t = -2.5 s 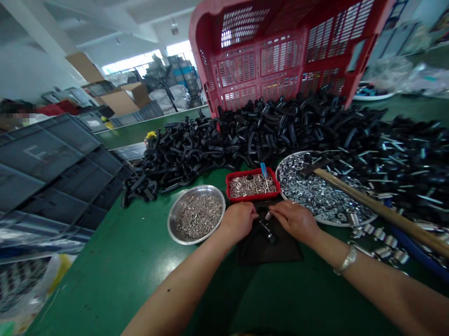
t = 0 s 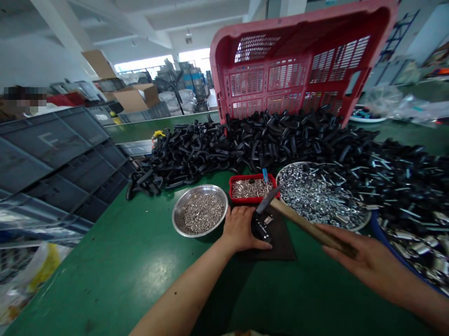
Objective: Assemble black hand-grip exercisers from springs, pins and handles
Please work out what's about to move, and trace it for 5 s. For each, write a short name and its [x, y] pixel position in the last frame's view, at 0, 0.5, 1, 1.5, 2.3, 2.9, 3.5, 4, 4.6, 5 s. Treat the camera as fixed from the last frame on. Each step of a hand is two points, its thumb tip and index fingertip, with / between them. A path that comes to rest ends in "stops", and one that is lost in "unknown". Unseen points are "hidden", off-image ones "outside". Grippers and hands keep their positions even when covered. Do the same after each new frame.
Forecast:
wooden-handled hammer: [303, 224] [322, 200] stops
blue-handled screwdriver: [266, 178] [266, 178] [266, 178] [265, 173] [284, 204] [271, 209] [263, 176] stops
black hand-grip exerciser: [260, 227] [266, 223] [265, 225] [261, 225] [254, 225] [254, 228] [239, 231] stops
left hand: [273, 248]/[256, 209] [269, 239]/[259, 215] [255, 212]/[249, 212] [254, 214]/[251, 204] [256, 217]/[251, 204] [257, 218]/[250, 204] [214, 211]/[214, 212] [206, 201]/[206, 203] [211, 197]/[212, 199] [213, 197]/[213, 196]
right hand: [327, 248]/[315, 225] [315, 214]/[304, 200] [273, 210]/[269, 211] [266, 177]/[266, 173] [273, 210]/[279, 205] [266, 212]/[270, 210] [257, 182]/[262, 184] [214, 203]/[215, 204] [214, 200]/[215, 201] [219, 199]/[216, 201]

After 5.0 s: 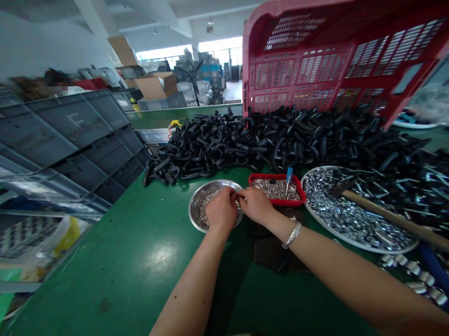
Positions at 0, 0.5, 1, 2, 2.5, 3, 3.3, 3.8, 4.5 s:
black hand-grip exerciser: [281, 246] [281, 246] [284, 239] [283, 237] [281, 237] [277, 236] [276, 238] [284, 239] [315, 239]
left hand: [234, 194]/[233, 193] [242, 194]/[242, 196] [279, 223]/[279, 224] [280, 215]/[280, 219] [283, 212]/[276, 221] [274, 212]/[278, 211] [274, 217]/[275, 214] [278, 226]/[278, 225] [288, 230]/[290, 231]
right hand: [240, 197]/[236, 199] [248, 201]/[245, 202] [299, 214]/[295, 213] [301, 221]/[296, 219] [283, 219]/[281, 216] [291, 227]/[287, 226] [293, 229]/[288, 227] [302, 246]/[287, 236] [307, 254]/[295, 240]

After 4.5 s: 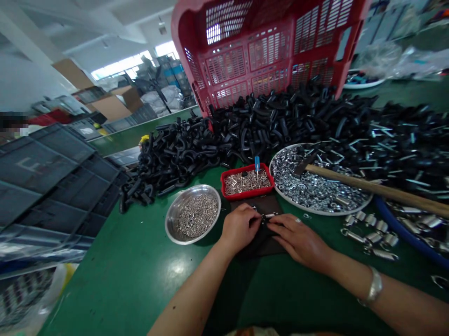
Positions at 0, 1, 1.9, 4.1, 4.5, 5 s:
wooden-handled hammer: [363, 185] hidden [318, 224] [356, 166] [380, 179] [380, 179]
black hand-grip exerciser: [262, 227] [262, 228] [257, 223] [177, 261] stops
left hand: [258, 219]/[261, 218] [269, 246]/[268, 224] [256, 236]/[260, 216] [252, 248]/[250, 235] [284, 222]/[286, 219] [295, 212]/[297, 208]

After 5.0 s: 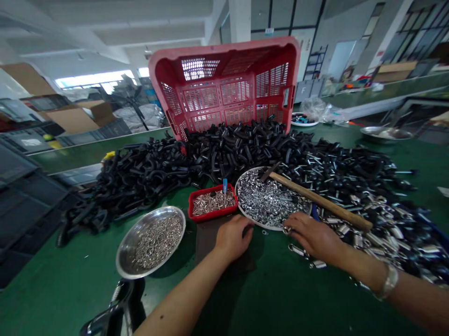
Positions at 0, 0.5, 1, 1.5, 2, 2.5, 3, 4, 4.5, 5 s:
steel coil spring: [288, 230] [296, 217] [297, 218] [297, 218] [284, 217] [254, 222] [255, 225] [250, 215] [253, 212] [247, 193]
black plastic grip handle: hidden hidden hidden hidden hidden hidden hidden hidden [217, 173] [223, 221]
left hand: [251, 229]/[254, 225] [276, 212]/[273, 210] [275, 210]/[274, 206] [273, 207]/[273, 202] [269, 212]/[267, 210] [246, 220]/[243, 219] [246, 225]/[241, 225] [212, 181]/[215, 182] [215, 178]/[216, 177] [223, 210]/[232, 213]
right hand: [294, 230]/[284, 224] [300, 218]/[298, 216] [301, 218]/[298, 216] [302, 221]/[299, 218] [289, 212]/[287, 211] [257, 230]/[255, 224] [259, 229]/[257, 220] [250, 214]/[247, 202] [256, 211]/[253, 203] [246, 197]/[246, 184]

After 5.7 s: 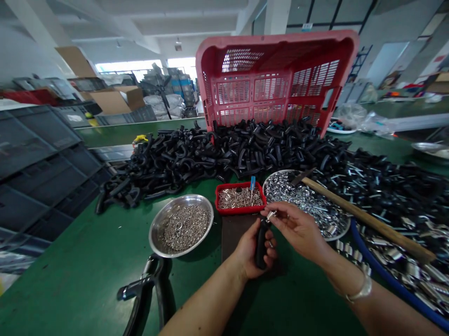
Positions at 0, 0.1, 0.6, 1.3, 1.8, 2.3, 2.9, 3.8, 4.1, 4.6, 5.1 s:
steel coil spring: [271, 216] [270, 213] [262, 228] hidden hidden [254, 220] [246, 212] [248, 210] [249, 212] [250, 214] [255, 220]
black plastic grip handle: [261, 243] [260, 244] [257, 235] [260, 239] [260, 243] [257, 243] [252, 233] [254, 227] [254, 227] [255, 227] [254, 238]
left hand: [260, 219]/[267, 236] [261, 220]/[266, 240] [250, 218]/[261, 228] [253, 218]/[264, 231] [258, 220]/[264, 224] [256, 218]/[264, 220] [246, 216]/[261, 229] [260, 219]/[261, 221] [257, 217]/[258, 222] [264, 222]/[260, 224] [265, 254]/[256, 236]
right hand: [273, 218]/[267, 207] [271, 217]/[265, 208] [268, 237]/[262, 226] [267, 222]/[261, 214] [263, 224]/[260, 219] [338, 188]/[335, 185] [275, 243]/[256, 232] [266, 219]/[270, 234] [265, 218]/[267, 230] [267, 217]/[271, 239] [266, 235]/[262, 230]

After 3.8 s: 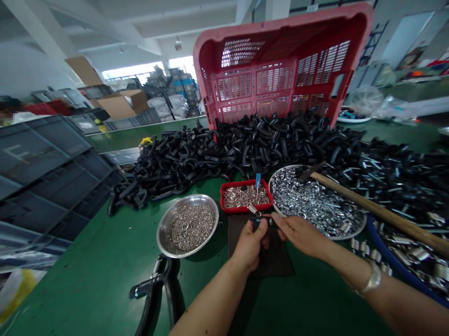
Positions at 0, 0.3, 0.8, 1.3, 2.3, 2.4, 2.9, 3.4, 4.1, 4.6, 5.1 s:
wooden-handled hammer: [368, 205] [368, 205] [368, 205] [368, 205] [369, 196] [366, 211] [347, 239] [339, 241] [331, 250] [333, 202] [333, 202]
steel coil spring: [253, 209] [254, 211] [256, 213] [262, 219] [273, 232] [273, 232] [273, 232] [274, 233] [273, 230] [275, 206] [270, 214]
black plastic grip handle: [260, 227] [261, 227] [262, 227] [261, 238] [251, 231] [251, 231] [259, 235] [259, 238] [256, 237] [263, 219] [260, 237]
left hand: [266, 219]/[267, 221] [262, 217]/[264, 222] [270, 222]/[266, 224] [273, 255]/[262, 236] [243, 192]/[243, 190] [248, 198]/[249, 194] [263, 219]/[260, 219] [267, 231]/[262, 220] [269, 250]/[254, 226] [285, 239]/[258, 214] [180, 195]/[180, 189]
right hand: [273, 218]/[277, 234] [271, 217]/[274, 230] [273, 217]/[279, 239] [273, 235]/[269, 230] [357, 198]/[360, 195] [357, 213]/[355, 209] [338, 247]/[335, 235] [345, 261]/[337, 229] [331, 255]/[309, 232] unknown

